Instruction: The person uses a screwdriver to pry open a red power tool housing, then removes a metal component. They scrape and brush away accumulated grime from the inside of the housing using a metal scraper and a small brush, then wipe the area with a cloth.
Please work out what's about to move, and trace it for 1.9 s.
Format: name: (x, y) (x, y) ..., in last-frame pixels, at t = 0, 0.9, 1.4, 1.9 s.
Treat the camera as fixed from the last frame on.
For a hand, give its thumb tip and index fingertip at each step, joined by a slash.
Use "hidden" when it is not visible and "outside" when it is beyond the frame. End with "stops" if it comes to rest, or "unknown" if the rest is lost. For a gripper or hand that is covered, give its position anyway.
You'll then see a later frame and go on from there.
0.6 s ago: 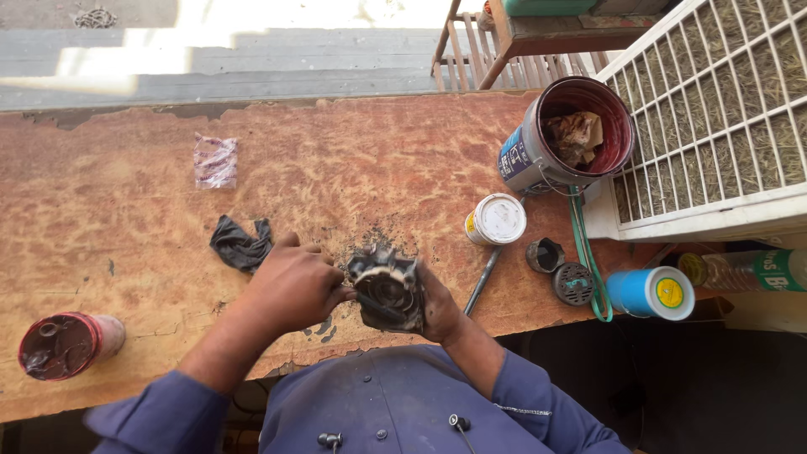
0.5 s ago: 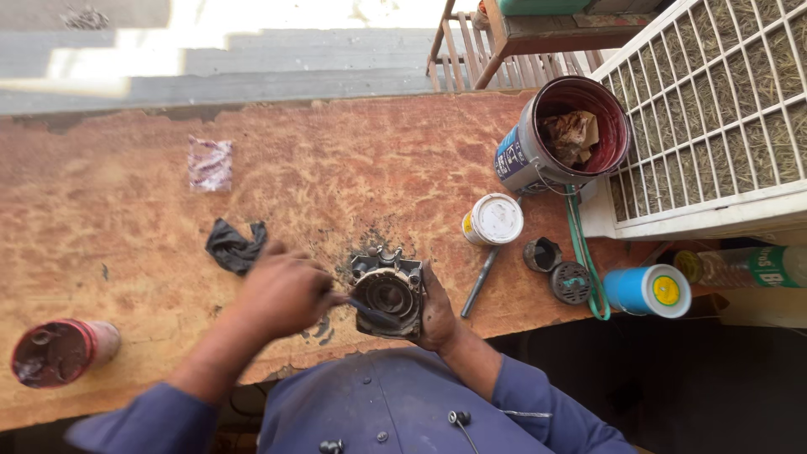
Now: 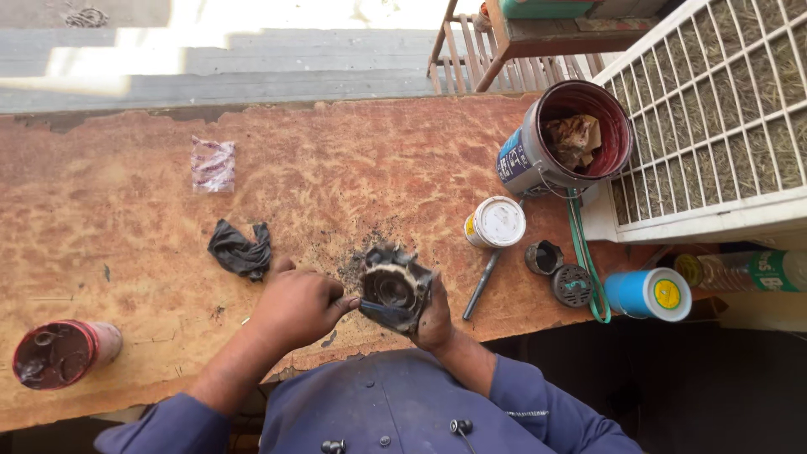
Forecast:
grimy black metal housing: (393, 291) (370, 324) (328, 345) (334, 339)
thin dark metal scraper: (368, 308) (347, 318) (291, 301) (315, 325)
left hand: (357, 305)/(333, 310) (345, 324)/(328, 307) (311, 314)/(290, 299) (307, 321)/(284, 311)
right hand: (442, 267)/(384, 254) (383, 275)/(347, 297) (359, 293)/(310, 314) (370, 299)/(315, 313)

